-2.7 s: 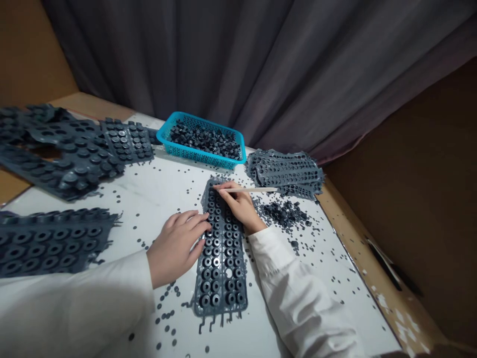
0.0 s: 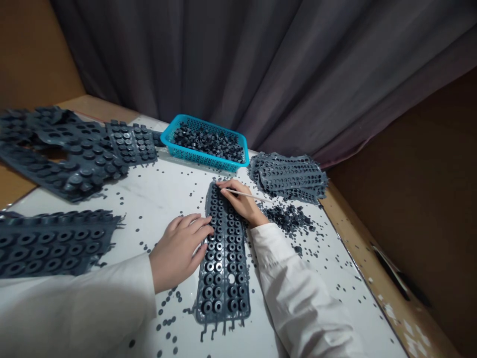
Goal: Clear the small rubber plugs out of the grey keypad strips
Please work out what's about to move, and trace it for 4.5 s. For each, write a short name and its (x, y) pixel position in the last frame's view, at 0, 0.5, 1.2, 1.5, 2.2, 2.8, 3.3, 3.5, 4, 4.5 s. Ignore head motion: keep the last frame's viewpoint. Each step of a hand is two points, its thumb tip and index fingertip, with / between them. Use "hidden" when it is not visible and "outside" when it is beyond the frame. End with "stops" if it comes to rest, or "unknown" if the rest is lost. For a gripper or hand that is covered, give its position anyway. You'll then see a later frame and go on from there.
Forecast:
grey rubber keypad strip: (224, 257) (224, 257) (224, 257) (224, 248) (361, 247) (365, 221) (382, 226) (378, 236) (365, 244) (373, 256)
long white tweezers: (247, 195) (242, 195) (286, 181) (321, 170) (351, 174) (435, 193) (469, 207) (436, 210) (427, 214) (434, 211)
left hand: (204, 242)/(214, 236) (204, 242)/(214, 236) (206, 225)/(206, 211) (223, 201)/(218, 197) (346, 235)/(339, 220) (296, 244)/(272, 212) (297, 235)/(290, 231) (298, 229)/(288, 223) (290, 231)/(291, 228) (280, 221)/(289, 225)
right hand: (222, 190)/(220, 190) (227, 183)/(224, 183) (267, 196)/(269, 199) (291, 187)/(295, 192) (334, 191)/(342, 184) (414, 185)/(444, 179) (444, 189)/(469, 198) (421, 197)/(462, 209) (413, 202)/(449, 211) (431, 200)/(465, 209)

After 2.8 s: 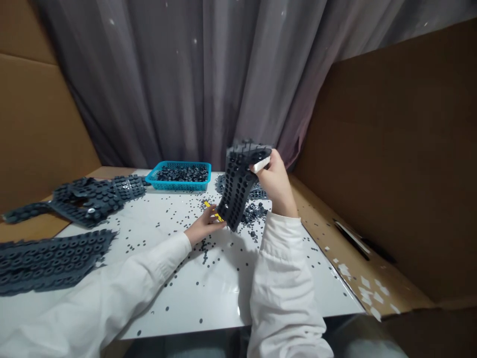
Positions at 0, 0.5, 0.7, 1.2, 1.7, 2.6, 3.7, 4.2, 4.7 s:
grey rubber keypad strip: (237, 189) (251, 190) (255, 197) (249, 203) (250, 208) (247, 193) (44, 249) stops
grey rubber keypad strip: hidden hidden hidden hidden hidden hidden (55, 199) (34, 193) (108, 218)
long white tweezers: (260, 165) (288, 167) (288, 174) (285, 178) (287, 175) (294, 176) (136, 225) (137, 234) (181, 214)
left hand: (226, 220)/(221, 208) (230, 216)/(228, 216) (226, 210)/(226, 210) (226, 215)/(226, 212) (217, 209)/(223, 210) (206, 214)/(209, 216) (13, 228)/(20, 225) (51, 175)/(52, 173) (120, 201)/(109, 208)
right hand: (251, 164)/(258, 158) (273, 162)/(288, 163) (279, 169)/(296, 169) (276, 173)/(292, 173) (282, 170)/(297, 169) (277, 173)/(292, 177) (136, 220)/(138, 213) (123, 227)/(139, 219) (158, 201)/(174, 203)

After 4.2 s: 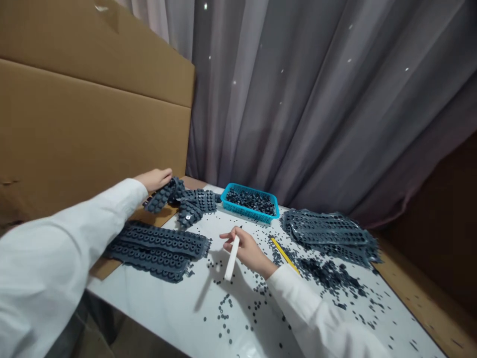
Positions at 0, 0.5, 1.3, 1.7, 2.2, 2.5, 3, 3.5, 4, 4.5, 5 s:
grey rubber keypad strip: (165, 193) (233, 241) (265, 318) (270, 304) (263, 278) (254, 277) (246, 261) stops
long white tweezers: (233, 258) (288, 258) (319, 335) outside (313, 356) outside (269, 322) (313, 312) (304, 341) outside (301, 327)
left hand: (176, 182)/(175, 180) (240, 226)/(231, 230) (274, 315)/(269, 304) (270, 311)/(263, 279) (268, 295)/(257, 255) (264, 255)/(254, 233) (255, 240)/(252, 220) (248, 250)/(248, 234) outside/(265, 348) outside/(266, 348) outside/(266, 347)
right hand: (223, 246)/(234, 242) (269, 236)/(275, 241) (284, 300)/(308, 298) (314, 307)/(343, 316) (282, 332)/(292, 316) (281, 331)/(293, 324) (263, 303)/(279, 301) (281, 290)/(270, 281) (268, 318)/(262, 314) (269, 311)/(263, 303) (265, 305)/(263, 301)

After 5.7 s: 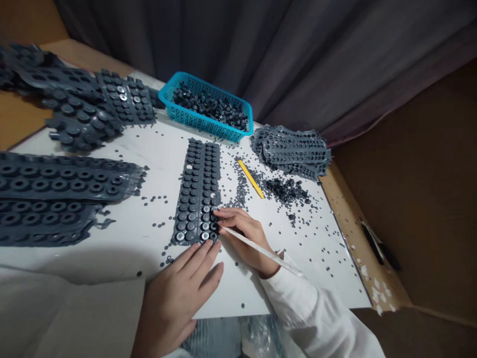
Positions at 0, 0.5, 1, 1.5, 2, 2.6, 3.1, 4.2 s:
long white tweezers: (260, 250) (269, 235) (261, 250) (263, 236) (255, 237) (252, 231) (255, 208) (286, 189)
left hand: (192, 309)/(220, 266) (199, 310)/(222, 266) (207, 318)/(221, 266) (207, 318)/(222, 266) (209, 318)/(222, 266) (207, 315)/(222, 267) (207, 315)/(222, 266) (193, 238)/(207, 244)
right hand: (221, 230)/(219, 229) (233, 212)/(230, 213) (223, 230)/(219, 232) (225, 220)/(223, 220) (228, 206)/(222, 206) (224, 204)/(219, 204) (222, 195)/(222, 197) (252, 179)/(253, 185)

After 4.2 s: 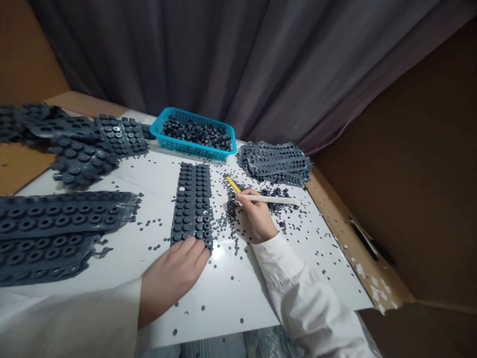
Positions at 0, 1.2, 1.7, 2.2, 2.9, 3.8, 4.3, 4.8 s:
grey rubber keypad strip: (193, 208) (197, 237) stops
long white tweezers: (268, 199) (266, 211) (258, 224) (251, 239) (247, 235) (250, 219) (262, 223) (253, 224)
left hand: (188, 256)/(202, 262) (206, 265)/(220, 232) (206, 275)/(221, 256) (203, 281)/(223, 254) stops
right hand: (237, 194)/(239, 199) (227, 221)/(226, 224) (220, 223)/(222, 223) (218, 231)/(218, 234) (225, 216)/(220, 219) (230, 204)/(229, 207) (225, 214)/(227, 217) (217, 221)/(219, 225)

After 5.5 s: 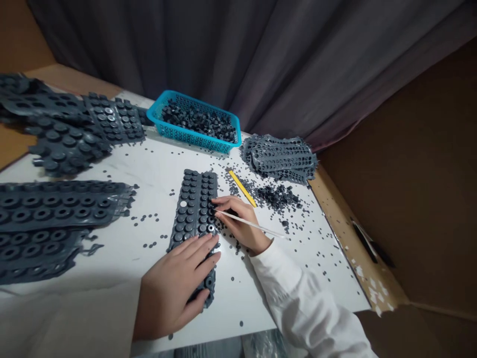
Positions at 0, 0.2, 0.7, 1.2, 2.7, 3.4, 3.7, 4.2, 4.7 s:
long white tweezers: (250, 224) (247, 233) (251, 224) (251, 215) (248, 200) (246, 193) (244, 193) (246, 192) (250, 190)
right hand: (218, 213)/(218, 214) (216, 215)/(215, 216) (218, 215)/(218, 216) (231, 196)/(228, 199) (225, 184)/(222, 187) (221, 179)/(220, 180) (215, 185)/(215, 187) (218, 186)/(218, 188) (224, 177)/(223, 179)

